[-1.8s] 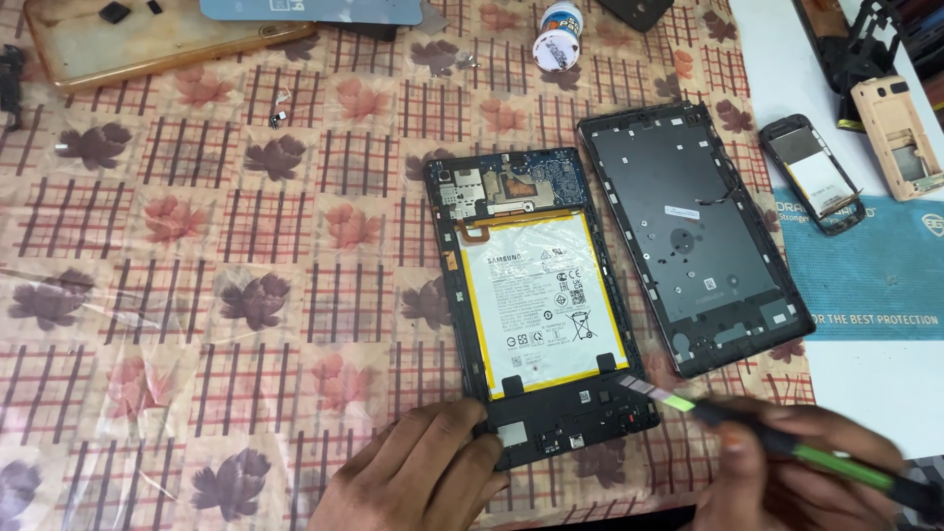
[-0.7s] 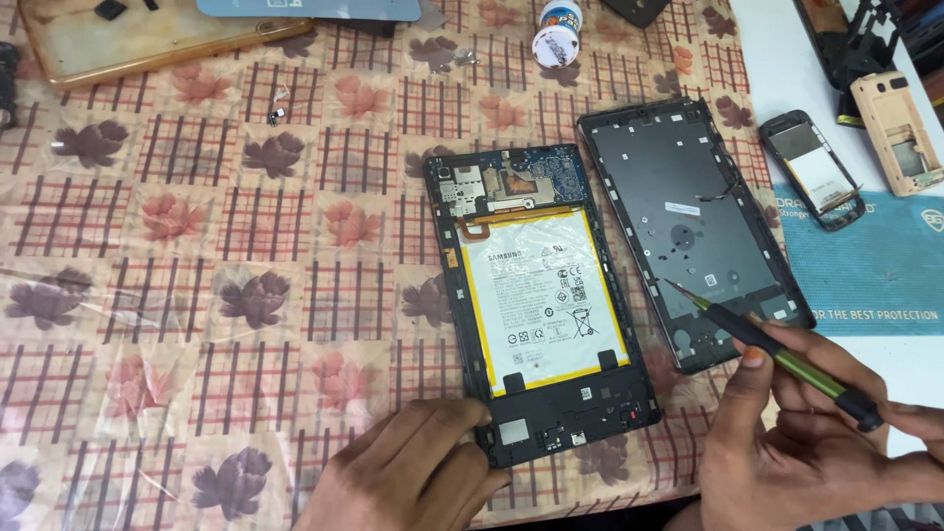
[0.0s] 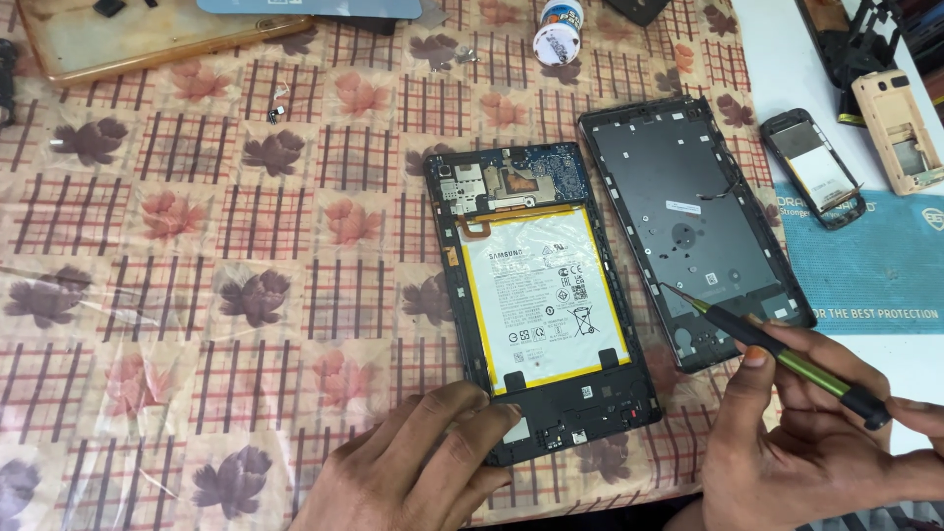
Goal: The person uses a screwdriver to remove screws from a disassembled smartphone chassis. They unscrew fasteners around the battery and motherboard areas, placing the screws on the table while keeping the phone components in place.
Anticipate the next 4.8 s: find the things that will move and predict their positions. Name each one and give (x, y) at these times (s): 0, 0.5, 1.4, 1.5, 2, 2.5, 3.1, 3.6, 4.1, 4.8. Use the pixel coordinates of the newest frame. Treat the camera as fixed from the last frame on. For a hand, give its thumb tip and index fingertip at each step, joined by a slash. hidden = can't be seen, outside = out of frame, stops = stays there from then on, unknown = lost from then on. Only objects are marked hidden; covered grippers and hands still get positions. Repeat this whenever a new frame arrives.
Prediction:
black and green precision screwdriver: (773, 351) (721, 465) (642, 476) (642, 476) (641, 476) (646, 480) (647, 480) (643, 492) (604, 508) (605, 503)
right hand: (766, 359)/(933, 385) (710, 443)/(728, 411) (757, 458)/(627, 445) (720, 465)/(628, 437) (627, 476)/(638, 432) (629, 483)/(637, 439) (628, 482)/(638, 440) (634, 472)/(606, 449) (616, 458)/(591, 477) (614, 463)/(579, 470)

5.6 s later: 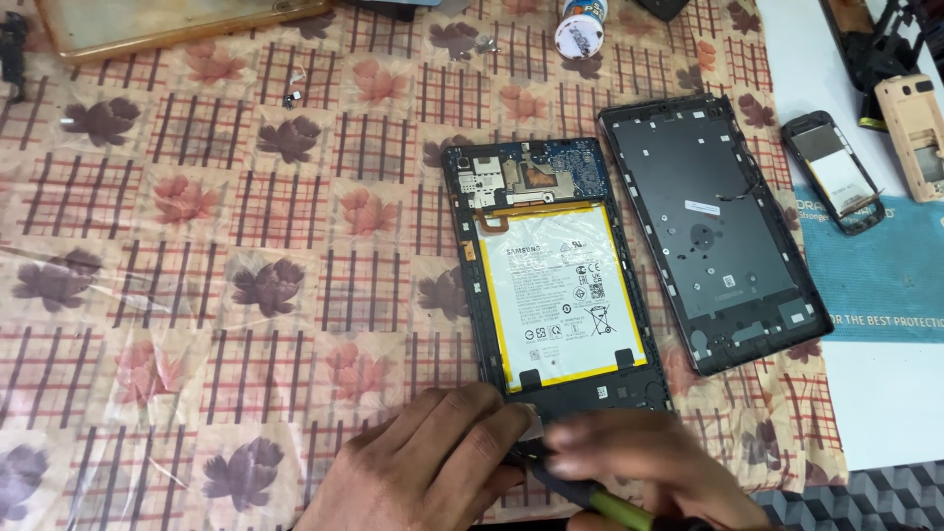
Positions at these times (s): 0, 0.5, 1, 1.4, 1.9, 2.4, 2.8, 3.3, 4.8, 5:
black and green precision screwdriver: (597, 499) (605, 517) (564, 520) (542, 522) (643, 507) (771, 487) (800, 483) (796, 473) (849, 323) (838, 318)
opened Samsung chassis with white battery: (556, 295) (556, 295) (556, 295) (556, 295) (556, 295) (569, 307) (547, 313) (443, 371) (459, 388) (466, 389)
left hand: (514, 476)/(513, 414) (511, 475)/(512, 410) (504, 475)/(500, 428) (504, 475)/(503, 439) (506, 470)/(497, 443) (566, 458)/(562, 420) (572, 499)/(570, 446) (274, 487)/(261, 408) (353, 444)/(295, 383) (361, 449)/(289, 387)
right hand: (583, 519)/(590, 481) (582, 517)/(557, 474) (539, 517)/(540, 498) outside/(560, 505) (553, 493)/(523, 494) (744, 458)/(714, 431) (802, 477)/(895, 486) (796, 468)/(905, 462) (808, 326)/outside (806, 323)/outside

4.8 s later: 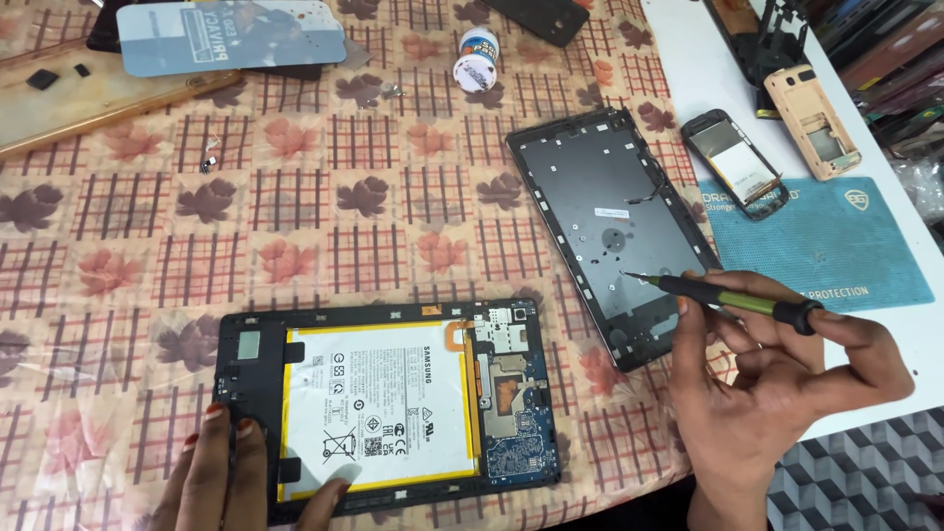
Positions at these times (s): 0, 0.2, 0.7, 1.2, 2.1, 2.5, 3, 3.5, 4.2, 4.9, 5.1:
black and green precision screwdriver: (721, 295) (712, 292) (712, 296) (692, 297) (631, 287) (626, 287) (630, 286) (590, 286) (575, 261) (593, 253) (581, 260)
left hand: (316, 479)/(249, 425) (323, 483)/(244, 430) (379, 490)/(323, 413) (447, 503)/(430, 407) stops
right hand: (697, 303)/(795, 321) (695, 300)/(792, 314) (694, 305)/(792, 319) (670, 308)/(794, 279) (618, 310)/(701, 272) (611, 312)/(692, 267) (622, 313)/(707, 272) (596, 298)/(647, 244) (578, 273)/(614, 219) (564, 278)/(646, 198) (571, 287)/(625, 230)

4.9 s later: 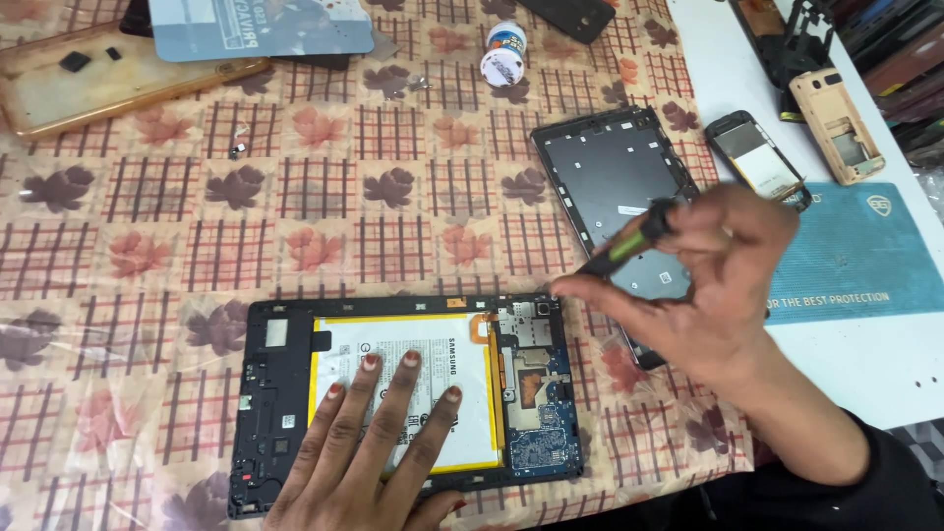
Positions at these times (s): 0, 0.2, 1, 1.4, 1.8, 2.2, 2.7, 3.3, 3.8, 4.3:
black and green precision screwdriver: (619, 249) (606, 256) (626, 234) (707, 151) (691, 159) (685, 177) (604, 235) (619, 255) (600, 279) (631, 284)
right hand: (586, 274)/(678, 194) (593, 283)/(656, 226) (615, 238)/(714, 160) (697, 176)/(796, 116) (677, 180)/(766, 119) (665, 189)/(774, 116) (599, 257)/(693, 192) (608, 272)/(708, 196) (595, 300)/(693, 222) (617, 300)/(712, 224)

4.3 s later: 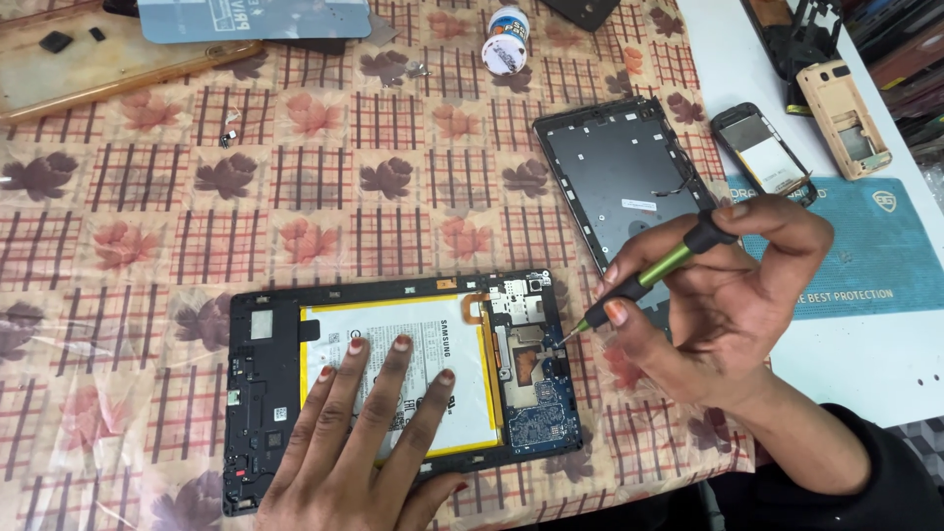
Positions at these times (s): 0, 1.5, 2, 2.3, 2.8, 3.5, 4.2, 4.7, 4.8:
black and green precision screwdriver: (639, 282) (621, 317) (630, 319) (630, 315) (633, 316) (627, 304) (634, 308) (624, 310) (632, 314)
right hand: (623, 298)/(726, 221) (604, 333)/(665, 278) (614, 372)/(606, 336) (612, 368)/(611, 334) (615, 358)/(608, 316) (618, 329)/(668, 272) (620, 342)/(679, 260) (614, 338)/(679, 257) (611, 334)/(676, 261)

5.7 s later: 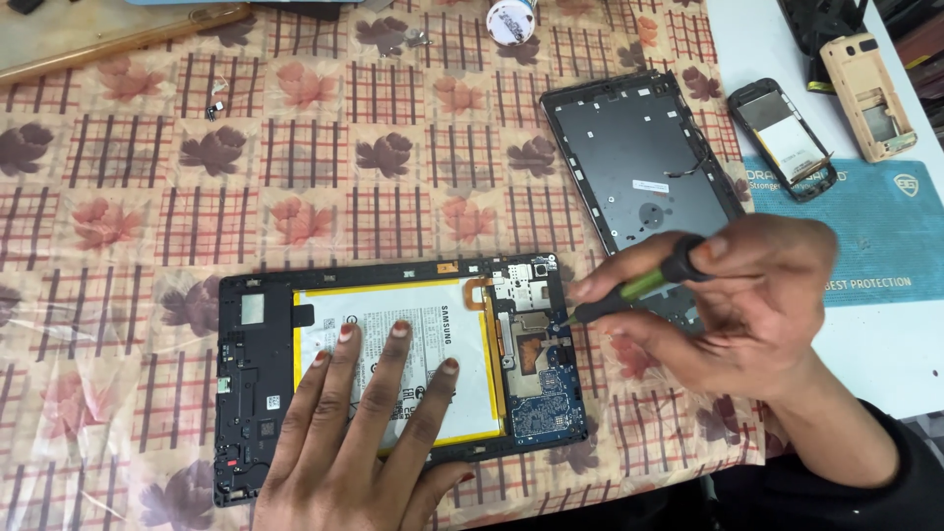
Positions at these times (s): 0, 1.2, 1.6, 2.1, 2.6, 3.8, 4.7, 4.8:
black and green precision screwdriver: (627, 291) (709, 183) (719, 173) (651, 224) (626, 242) (634, 254) (647, 313) (636, 300)
left hand: (473, 472)/(447, 380) (475, 454)/(477, 400) stops
right hand: (624, 320)/(702, 243) (705, 189)/(778, 103) (701, 180)/(793, 98) (643, 236)/(724, 123) (617, 260)/(692, 162) (620, 277)/(717, 178) (638, 340)/(671, 275) (625, 332)/(675, 263)

